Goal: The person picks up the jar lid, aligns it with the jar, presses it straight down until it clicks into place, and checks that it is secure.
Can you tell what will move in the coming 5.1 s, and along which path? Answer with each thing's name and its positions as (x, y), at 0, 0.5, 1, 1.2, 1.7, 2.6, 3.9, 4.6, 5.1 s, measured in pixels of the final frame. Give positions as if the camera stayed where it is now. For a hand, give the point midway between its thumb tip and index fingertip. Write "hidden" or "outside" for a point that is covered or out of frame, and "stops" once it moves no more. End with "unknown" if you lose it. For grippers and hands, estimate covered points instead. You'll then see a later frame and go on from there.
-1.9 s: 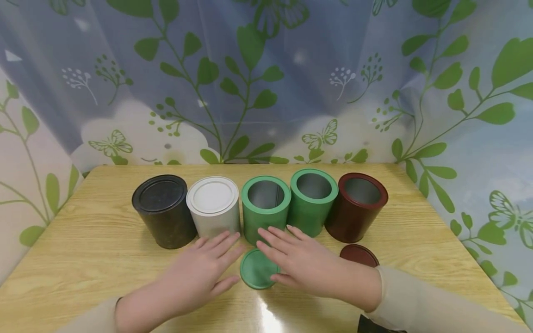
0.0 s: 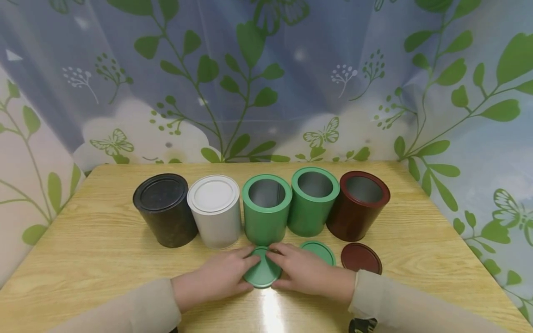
green round lid: (261, 266) (262, 266) (262, 259) (264, 256) (264, 246) (268, 222) (268, 200) (267, 197) (267, 194)
left hand: (258, 266) (258, 268) (257, 267) (257, 263) (258, 255) (264, 229) (264, 207) (264, 203) (264, 201)
right hand: (269, 264) (269, 265) (272, 260) (273, 258) (274, 251) (279, 227) (278, 205) unknown

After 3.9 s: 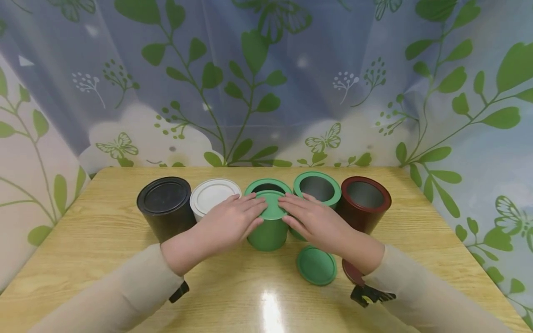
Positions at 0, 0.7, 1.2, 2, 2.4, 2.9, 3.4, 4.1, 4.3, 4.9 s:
left hand: (266, 211) (266, 207) (266, 205) (267, 202) (269, 199) (270, 198) (269, 201) stops

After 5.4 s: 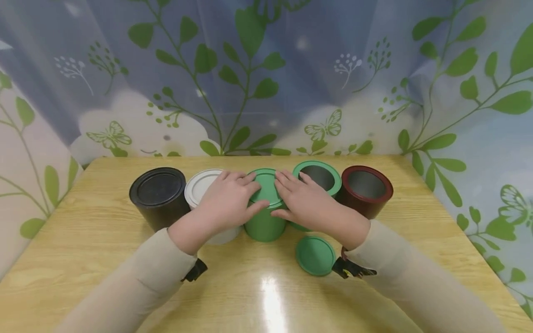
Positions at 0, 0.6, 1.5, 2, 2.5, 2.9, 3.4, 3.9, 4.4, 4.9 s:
left hand: (265, 194) (262, 199) (264, 199) (267, 199) (264, 199) (259, 199) (255, 197) (260, 213) (275, 231) (290, 245)
right hand: (273, 197) (276, 198) (270, 201) (269, 201) (275, 199) (276, 199) (280, 204) (294, 221) (302, 233) (311, 238)

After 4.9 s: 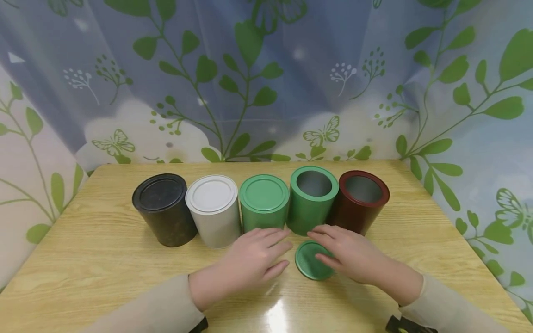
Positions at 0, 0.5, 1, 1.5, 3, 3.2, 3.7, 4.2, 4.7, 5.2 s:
green round lid: (315, 260) (315, 260) (316, 260) (317, 260) (313, 249) (315, 246) (317, 239) (319, 227) (320, 219) (319, 209)
left hand: (289, 249) (298, 254) (305, 259) (306, 263) (308, 253) (309, 252) (311, 245) (314, 235) (315, 226) (316, 216)
right hand: (310, 242) (314, 250) (316, 258) (317, 259) (317, 250) (319, 250) (322, 245) (329, 237) (328, 227) (327, 217)

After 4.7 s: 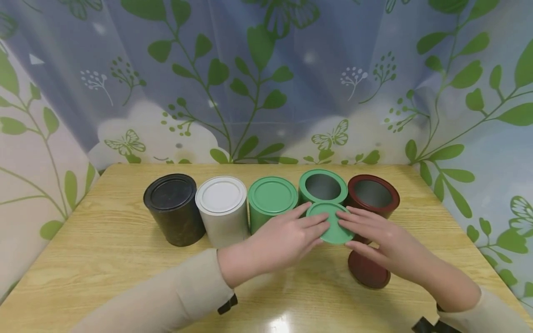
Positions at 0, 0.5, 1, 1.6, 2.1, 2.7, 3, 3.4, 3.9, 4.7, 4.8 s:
green round lid: (331, 222) (330, 212) (328, 203) (324, 192) (323, 188) (322, 188) (323, 199) stops
green tin jar: (320, 201) (320, 201) (320, 201) (320, 201) (320, 201) (318, 206) (319, 217) stops
left hand: (324, 229) (325, 220) (323, 211) (320, 202) (320, 195) (318, 198) (319, 208) (322, 205) (324, 206) (326, 203) (327, 203)
right hand: (338, 231) (336, 221) (334, 209) (332, 201) (330, 196) (329, 197) (330, 208) (326, 206) (325, 205) (325, 201) (325, 200)

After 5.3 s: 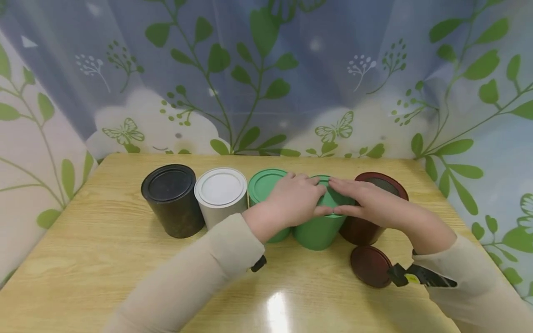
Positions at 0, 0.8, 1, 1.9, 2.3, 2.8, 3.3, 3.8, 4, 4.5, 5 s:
left hand: (325, 201) (321, 202) (321, 202) (319, 206) (320, 208) (319, 203) (316, 206) (317, 206) (316, 208) (321, 205) (325, 205)
right hand: (328, 195) (329, 196) (329, 197) (329, 205) (326, 205) (323, 207) (325, 207) (328, 206) (327, 206) (322, 202) (321, 202)

